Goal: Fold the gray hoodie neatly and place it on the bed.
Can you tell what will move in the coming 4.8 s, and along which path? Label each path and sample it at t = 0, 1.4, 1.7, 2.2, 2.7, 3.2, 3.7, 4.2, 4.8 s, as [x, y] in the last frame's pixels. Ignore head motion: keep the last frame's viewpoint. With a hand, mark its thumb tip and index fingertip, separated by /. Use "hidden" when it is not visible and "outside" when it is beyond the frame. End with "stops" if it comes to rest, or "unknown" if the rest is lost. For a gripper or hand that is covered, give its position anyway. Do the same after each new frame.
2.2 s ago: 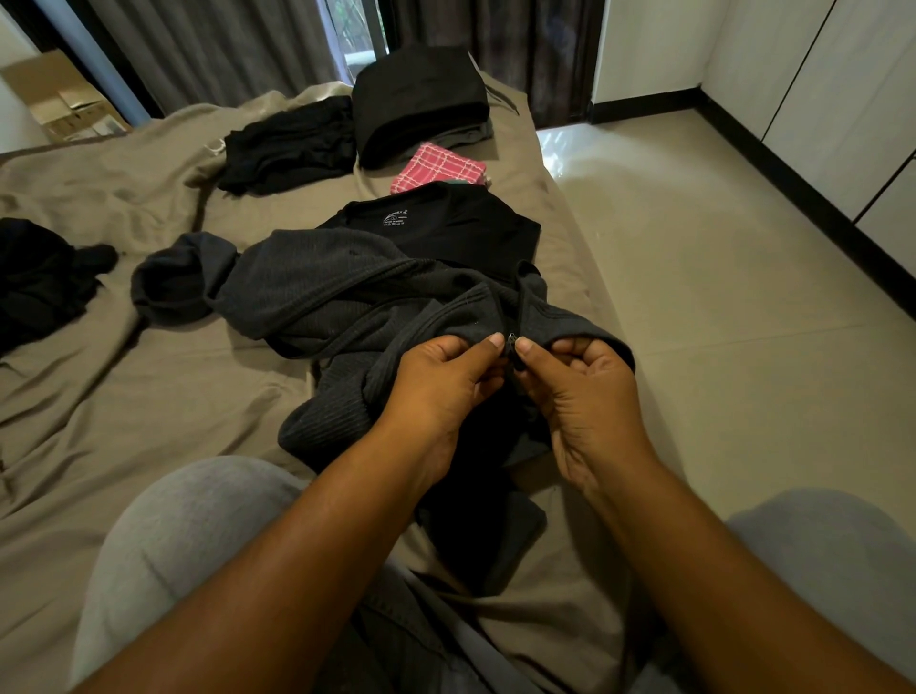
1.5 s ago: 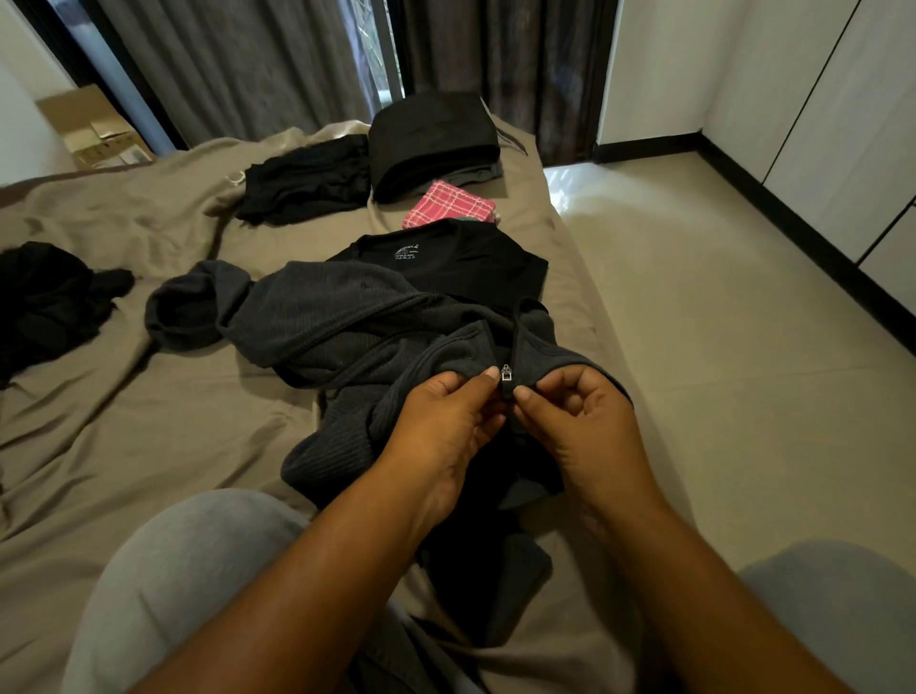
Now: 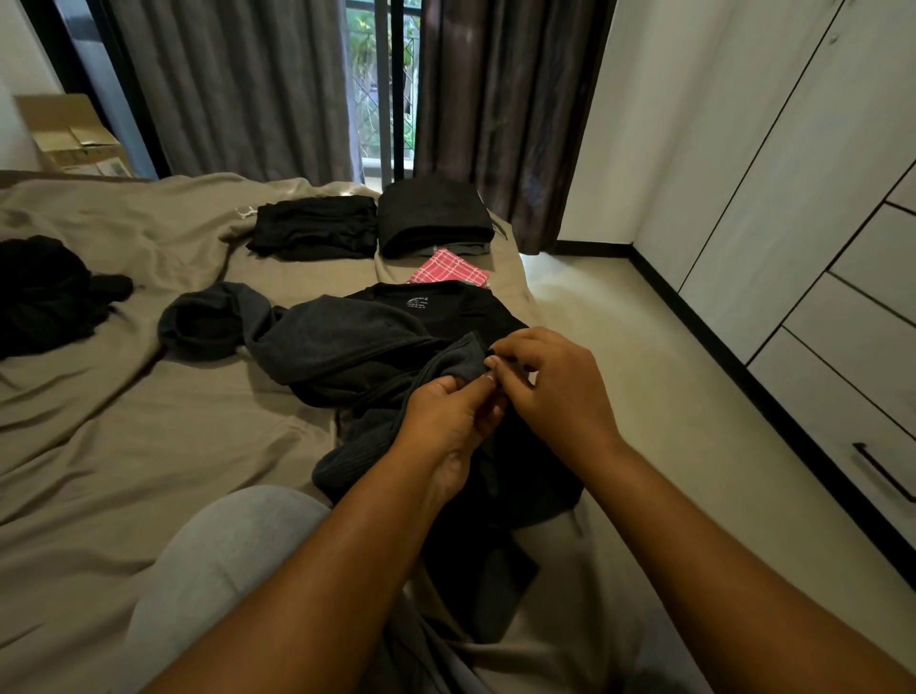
gray zip-up hoodie: [394, 384] [402, 378] [429, 348] [368, 360] [391, 368] [449, 422] [457, 422] [401, 333] [451, 406]
left hand: [497, 374]/[504, 370] [515, 369]/[521, 365] [505, 376]/[508, 380] [482, 347]/[454, 354] [501, 366]/[487, 406] [462, 328]/[442, 347] [449, 332]/[446, 365] [501, 357]/[484, 399] [434, 315]/[428, 344]
right hand: [492, 357]/[491, 346] [498, 250]/[494, 256] [503, 216]/[497, 224] [449, 312]/[447, 317] [464, 276]/[463, 282] [435, 310]/[433, 315] [423, 279]/[421, 282] [448, 210]/[448, 219] [406, 292]/[405, 298]

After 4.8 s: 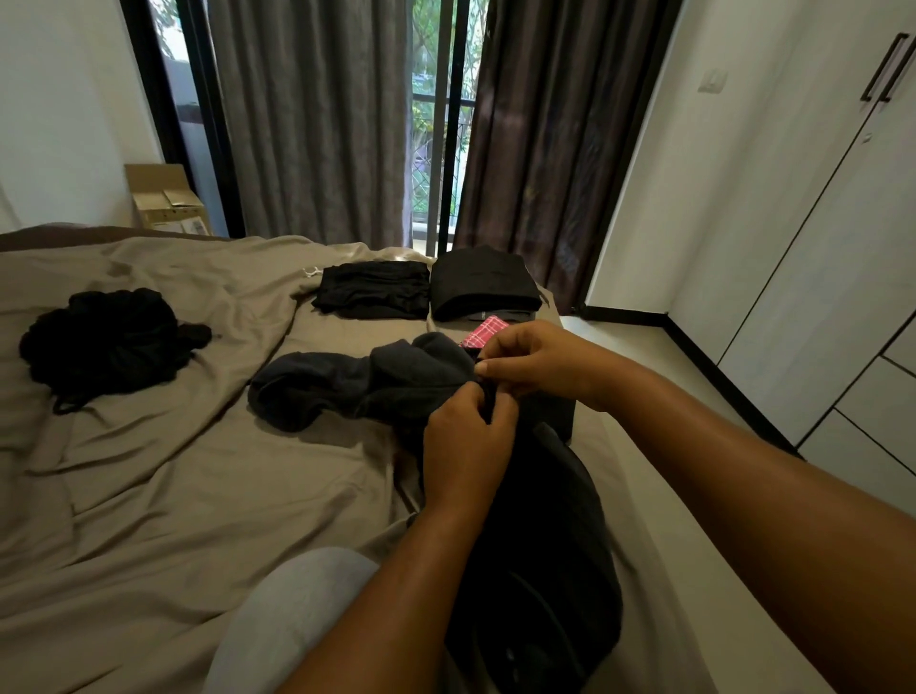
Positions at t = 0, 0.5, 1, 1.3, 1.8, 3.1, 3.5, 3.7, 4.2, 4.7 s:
gray zip-up hoodie: [518, 479] [526, 495] [538, 501] [521, 492] [536, 491] [531, 508] [578, 476] [567, 482] [546, 431] [570, 340]
left hand: [505, 389]/[500, 417] [525, 400]/[519, 439] [548, 408]/[524, 444] [494, 390]/[493, 418] [526, 403]/[525, 435] [445, 306]/[469, 310] [526, 431]/[512, 366] [529, 419]/[531, 396] [469, 185]/[497, 185] [430, 220]/[448, 159]
right hand: [480, 366]/[477, 371] [479, 314]/[479, 316] [501, 314]/[498, 321] [471, 359]/[470, 365] [478, 333]/[475, 338] [515, 412]/[503, 385] [623, 221]/[622, 240] [622, 266]/[635, 238] [602, 317]/[605, 251] [710, 37]/[697, 45]

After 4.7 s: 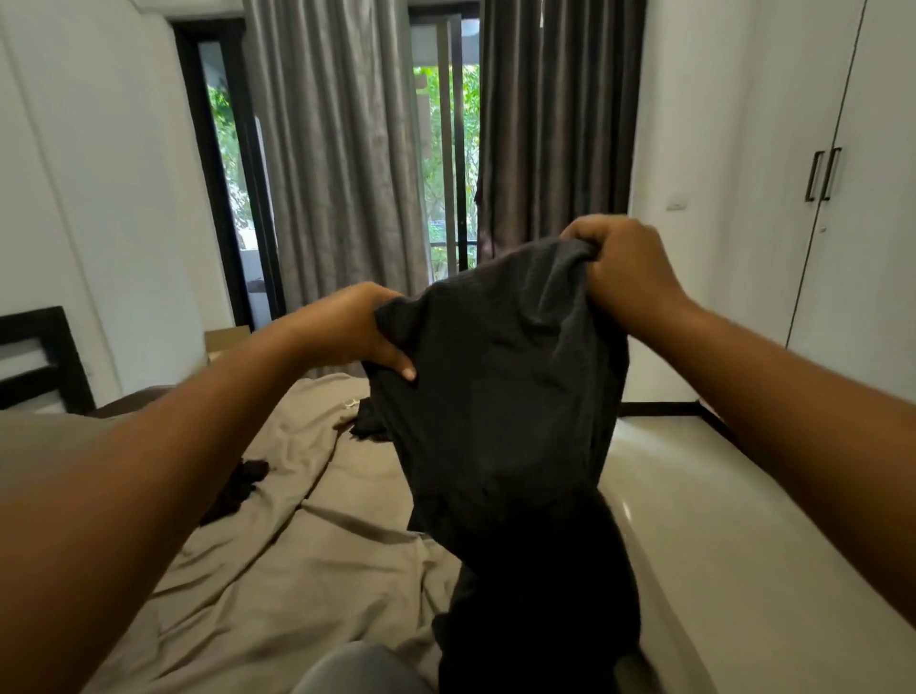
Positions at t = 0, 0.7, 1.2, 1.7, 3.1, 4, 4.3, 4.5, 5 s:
gray zip-up hoodie: [515, 444] [411, 292] [402, 346] [407, 381] [412, 404] [373, 489] [374, 477] [351, 364] [322, 396]
left hand: [412, 376]/[421, 339] [282, 65]/[279, 61] [181, 162]/[202, 172] [179, 209]/[174, 215] [193, 241]/[210, 264] [104, 403]/[130, 414] [176, 370]/[191, 381] [172, 215]/[187, 207] [130, 393]/[154, 376]
right hand: [561, 256]/[555, 261] [494, 81]/[481, 91] [502, 186]/[504, 181] [554, 192]/[543, 198] [545, 234]/[549, 258] [474, 391]/[504, 405] [450, 351]/[446, 360] [434, 229]/[420, 218] [454, 350]/[432, 338]

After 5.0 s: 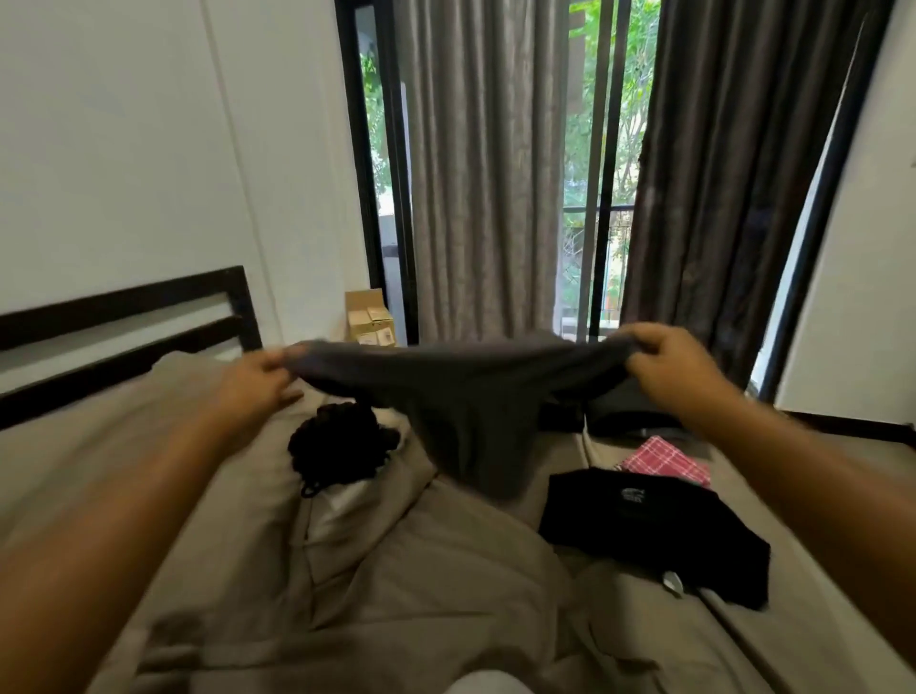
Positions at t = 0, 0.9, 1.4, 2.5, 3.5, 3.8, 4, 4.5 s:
gray zip-up hoodie: [472, 401] [488, 582] [495, 548] [488, 608] [495, 609] [495, 609] [493, 607] [502, 684]
left hand: [297, 379]/[318, 363] outside/[314, 660] outside/[308, 677] outside/[291, 673] [510, 677]/[479, 618] outside/[491, 668] outside/[496, 690] outside
right hand: [631, 365]/[603, 347] outside/[650, 676] outside/[613, 664] outside outside/[567, 657] outside outside outside

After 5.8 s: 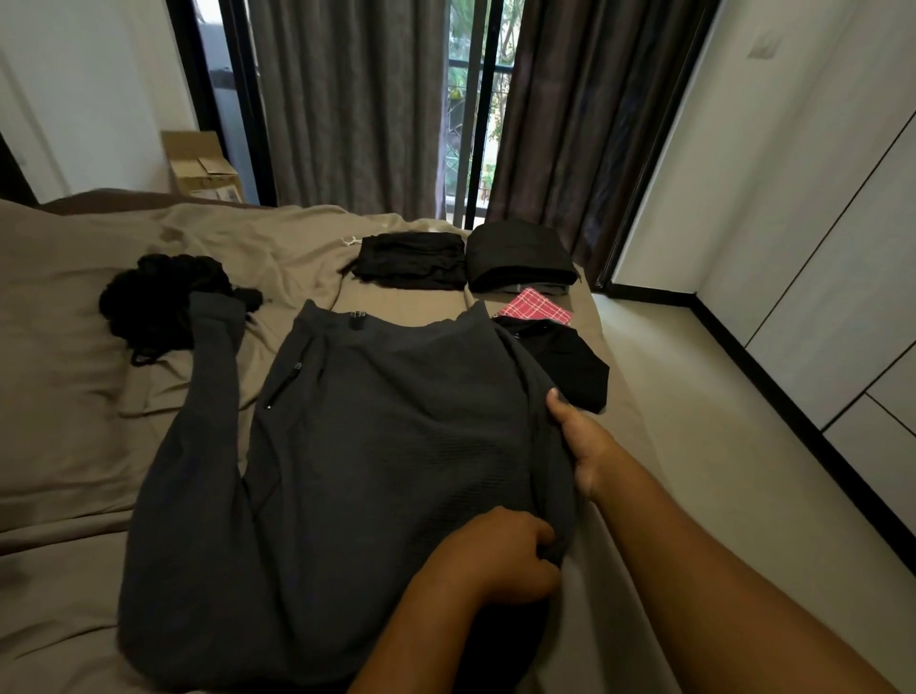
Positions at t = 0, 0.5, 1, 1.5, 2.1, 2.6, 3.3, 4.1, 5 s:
gray zip-up hoodie: [372, 479] [377, 481] [372, 500] [381, 496] [364, 487] [362, 493] [365, 488] [350, 462] [358, 453]
left hand: [547, 565]/[523, 565] [551, 582]/[539, 583] [584, 569]/[541, 531] [597, 645]/[559, 599] [573, 570]/[538, 596] [538, 559]/[530, 556] [522, 505]/[509, 515] [445, 367]/[412, 366] [429, 360]/[414, 350]
right hand: [546, 386]/[520, 407] [646, 363]/[637, 341] [583, 369]/[560, 373] [562, 282]/[603, 260] [499, 435]/[520, 438] [551, 449]/[537, 469] [550, 460]/[548, 461] [449, 364]/[464, 374] [446, 368]/[469, 342]

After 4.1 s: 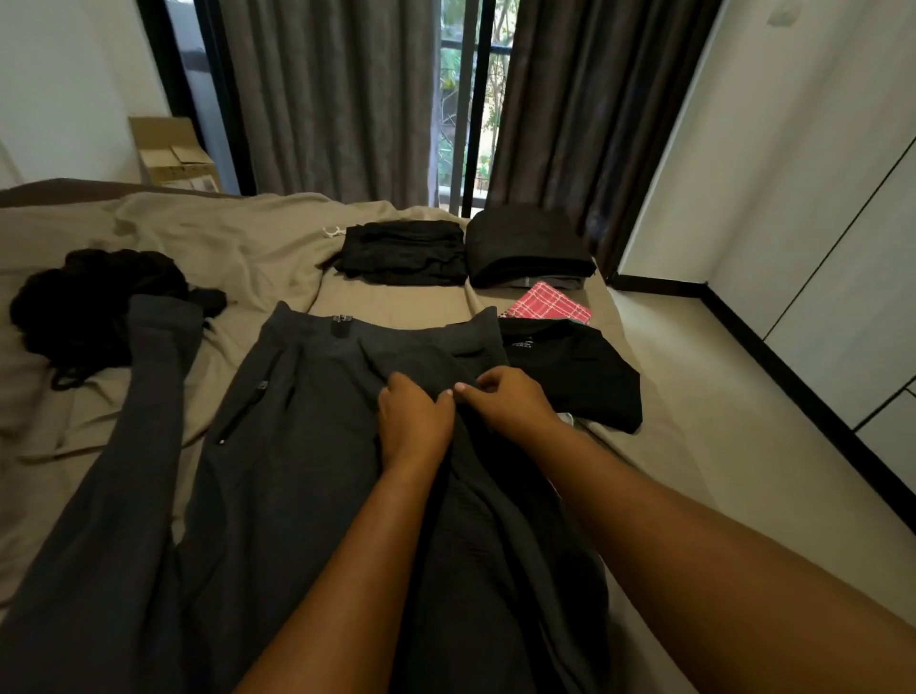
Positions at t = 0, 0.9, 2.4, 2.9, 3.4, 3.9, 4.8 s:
gray zip-up hoodie: [329, 508] [338, 495] [385, 646] [381, 611] [401, 603] [354, 518] [333, 459]
left hand: [446, 384]/[406, 382] [426, 375]/[408, 362] outside/[3, 626] [30, 514]/[60, 536] [192, 450]/[185, 431] [312, 379]/[288, 361] [256, 307]/[242, 313]
right hand: [451, 380]/[470, 391] [448, 387]/[476, 352] outside outside outside [321, 430]/[353, 393] [386, 336]/[389, 312]

